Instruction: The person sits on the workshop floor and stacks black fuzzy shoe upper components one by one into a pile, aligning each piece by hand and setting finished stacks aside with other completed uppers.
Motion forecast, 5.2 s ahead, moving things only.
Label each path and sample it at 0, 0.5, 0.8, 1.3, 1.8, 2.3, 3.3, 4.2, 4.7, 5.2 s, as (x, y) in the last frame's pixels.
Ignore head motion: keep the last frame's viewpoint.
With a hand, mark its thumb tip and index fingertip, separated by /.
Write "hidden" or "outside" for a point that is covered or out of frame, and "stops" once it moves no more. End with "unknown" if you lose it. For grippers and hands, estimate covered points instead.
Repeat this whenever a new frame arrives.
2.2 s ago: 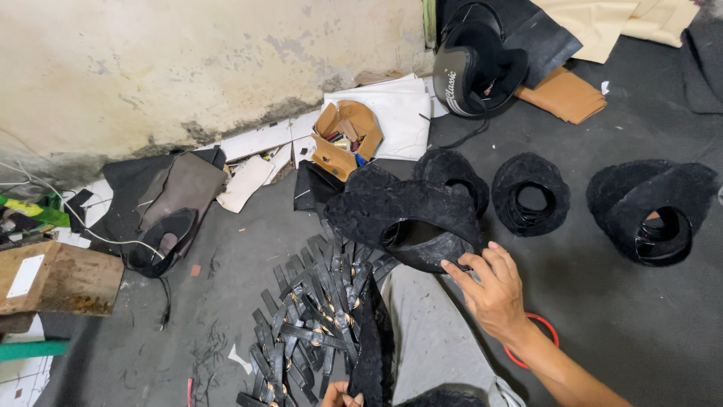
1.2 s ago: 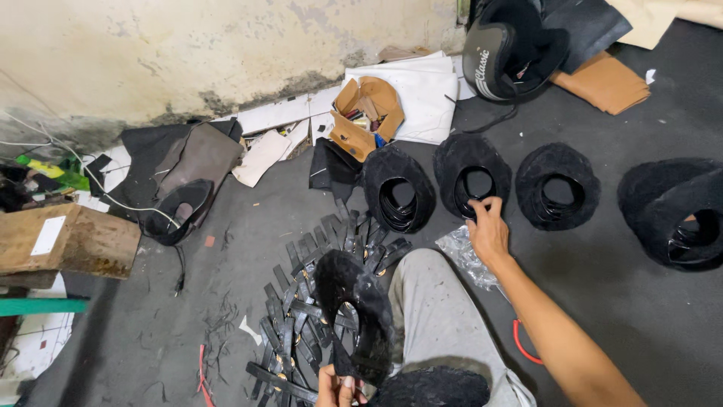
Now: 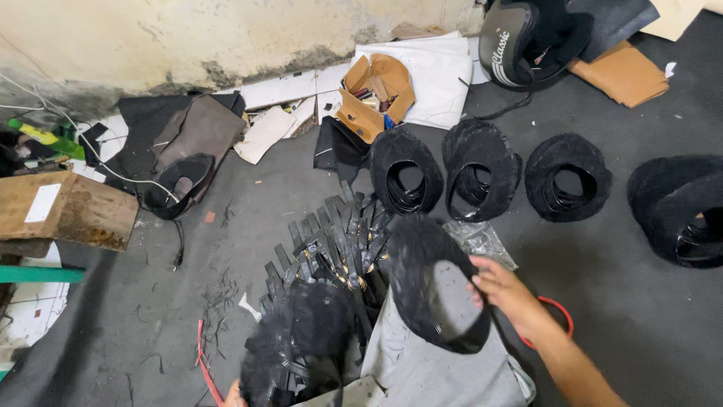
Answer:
black fuzzy shoe upper: (436, 283) (438, 300) (438, 300) (438, 300) (446, 273) (434, 200) (464, 172) (484, 163) stops
black fuzzy shoe upper: (296, 343) (321, 330) (304, 339) (308, 332) (301, 338) (308, 347) (307, 340) (335, 322) (375, 291) (375, 297)
left hand: (259, 378)/(262, 352) (273, 363)/(280, 344) (265, 364)/(272, 342) (284, 364)/(279, 335) (293, 374)/(287, 331) (296, 379)/(293, 341) (296, 378)/(295, 342) (324, 345)/(327, 323) (356, 317)/(350, 294) (356, 317)/(353, 299)
right hand: (477, 279)/(470, 260) (463, 233)/(463, 203) (479, 211)/(492, 183) (470, 219)/(466, 195) (465, 342)/(461, 326) (457, 296)/(451, 277) (470, 249)/(465, 236) (420, 275)/(411, 263) (435, 288)/(424, 273) (435, 299)/(425, 277)

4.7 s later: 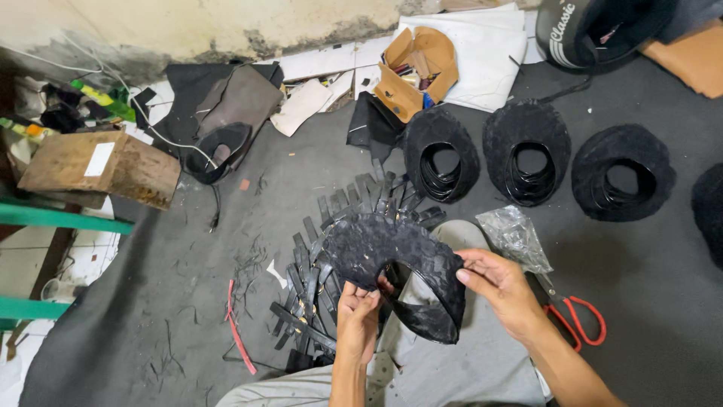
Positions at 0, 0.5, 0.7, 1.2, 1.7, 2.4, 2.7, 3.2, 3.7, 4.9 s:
black fuzzy shoe upper: (398, 271) (397, 277) (395, 279) (372, 279) (417, 235) (524, 149) stops
black fuzzy shoe upper: (217, 153) (217, 153) (217, 153) (217, 153) (217, 153) (217, 153) (217, 153) (217, 153) (222, 143) (364, 266)
left hand: (377, 294)/(373, 271) (377, 294)/(375, 276) (375, 296)/(373, 274) (365, 294)/(353, 271) (359, 296)/(351, 275) (373, 342)/(371, 324) (357, 321)/(357, 306) (275, 205)/(271, 193) (237, 171)/(228, 158) (335, 291)/(335, 266)
right hand: (460, 276)/(450, 259) (459, 286)/(450, 263) (461, 285)/(453, 263) (444, 295)/(433, 273) (449, 289)/(454, 276) (515, 194)/(522, 180) (473, 227)/(480, 203) (435, 245)/(436, 225) (432, 230)/(432, 214) (418, 306)/(411, 271)

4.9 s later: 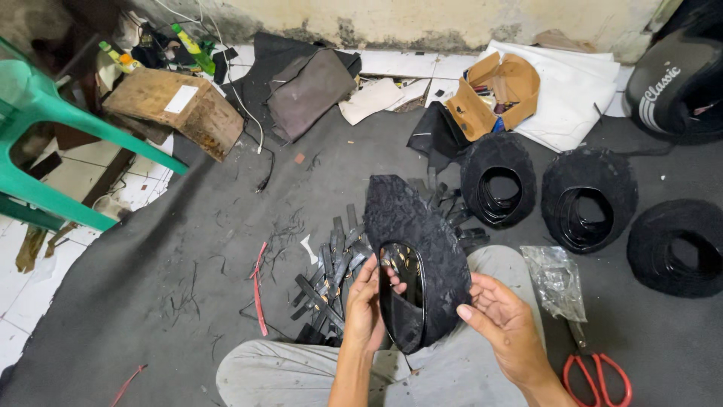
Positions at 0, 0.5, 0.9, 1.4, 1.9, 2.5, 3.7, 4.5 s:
black fuzzy shoe upper: (416, 260) (431, 268) (411, 268) (508, 181) (505, 172) hidden hidden hidden
stack of black shoe uppers: (498, 180) (498, 180) (498, 180) (498, 180) (498, 180) (508, 215) (445, 272) (446, 276)
left hand: (378, 276)/(382, 253) (388, 286)/(398, 268) (393, 282)/(394, 263) (380, 331)/(380, 315) (377, 338)/(378, 321) (452, 289)/(442, 252) (432, 287)/(438, 266) (447, 299)/(449, 279)
right hand: (462, 311)/(462, 277) (466, 306)/(475, 258) (453, 331)/(450, 313) (490, 235)/(496, 228) (483, 214)/(499, 190) (536, 280)/(533, 260) (497, 308)/(489, 285) (477, 323)/(473, 298)

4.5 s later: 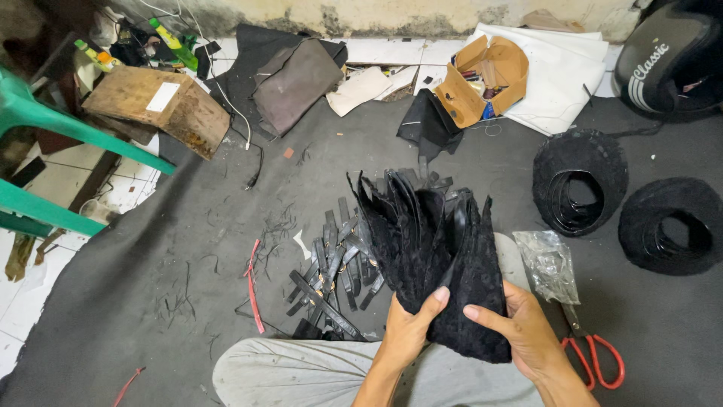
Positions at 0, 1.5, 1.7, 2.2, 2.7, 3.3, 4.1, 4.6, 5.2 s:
stack of black shoe uppers: (438, 266) (441, 274) (439, 276) (440, 271) (452, 273) (430, 271) (398, 252) (449, 254) (453, 258)
left hand: (438, 290)/(441, 269) (440, 296)/(430, 262) (441, 298)/(432, 263) (417, 268)/(439, 260) (462, 317)/(455, 291) (421, 285)/(426, 263) (329, 250)/(347, 234) (380, 278)/(403, 268) (417, 297)/(408, 282)
right hand: (470, 311)/(465, 286) (475, 299)/(470, 276) (477, 286)/(467, 265) (472, 287)/(455, 277) (491, 272)/(471, 264) (482, 289)/(475, 265) (464, 296)/(454, 286) (450, 270)/(449, 239) (445, 291)/(444, 263)

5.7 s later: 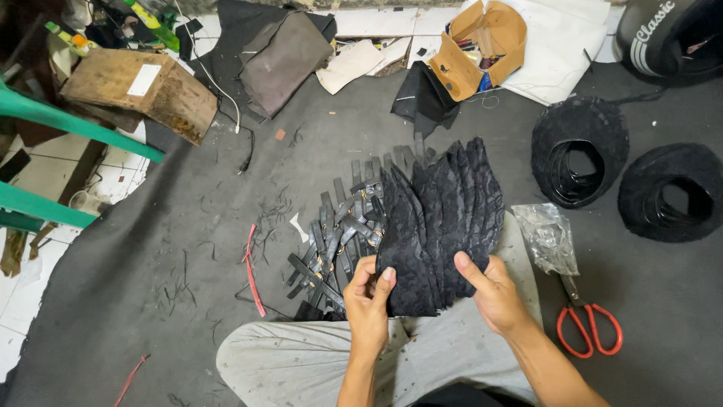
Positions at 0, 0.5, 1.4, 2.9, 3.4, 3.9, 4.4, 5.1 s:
stack of black shoe uppers: (438, 230) (436, 232) (437, 227) (442, 230) (465, 220) (516, 218) (510, 177) (527, 178)
left hand: (391, 271)/(393, 270) (384, 273)/(384, 265) (376, 278)/(379, 269) (408, 296)/(405, 279) (430, 291)/(423, 271) (464, 281)/(459, 264) (489, 242)/(488, 228) (532, 207)/(532, 193)
right hand: (460, 259)/(442, 250) (460, 262)/(444, 250) (452, 277)/(457, 233) (468, 268)/(468, 235) (498, 249)/(497, 218) (556, 240)/(559, 216) outside (704, 266)/(712, 271)

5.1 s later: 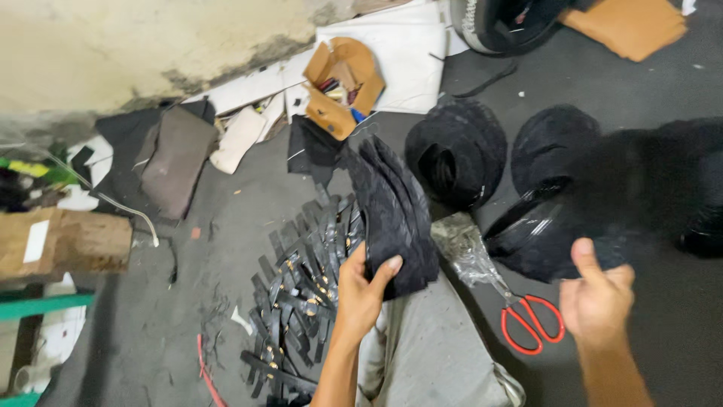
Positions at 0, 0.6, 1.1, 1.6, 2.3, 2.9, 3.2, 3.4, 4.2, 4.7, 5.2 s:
stack of black shoe uppers: (395, 224) (390, 265) (369, 286) (359, 298) (357, 299) (355, 301) (354, 306) (355, 306) (370, 289) (369, 288) (357, 298)
left hand: (399, 261)/(397, 244) (378, 330)/(362, 308) (340, 355)/(331, 324) (340, 362)/(339, 341) (340, 367)/(328, 333) (337, 364)/(326, 334) (332, 362)/(329, 336) (321, 357)/(333, 339) (309, 349)/(316, 347) (318, 360)/(319, 354) (339, 375)/(339, 348)
right hand: (582, 246)/(592, 247) (422, 290)/(408, 272) (420, 297)/(404, 287) (406, 310)/(394, 293) (400, 313)/(393, 287) (405, 313)/(393, 295) (385, 330)/(381, 297) (376, 340)/(379, 302) (374, 354)/(380, 324) (379, 358)/(381, 332) (384, 356)/(382, 328)

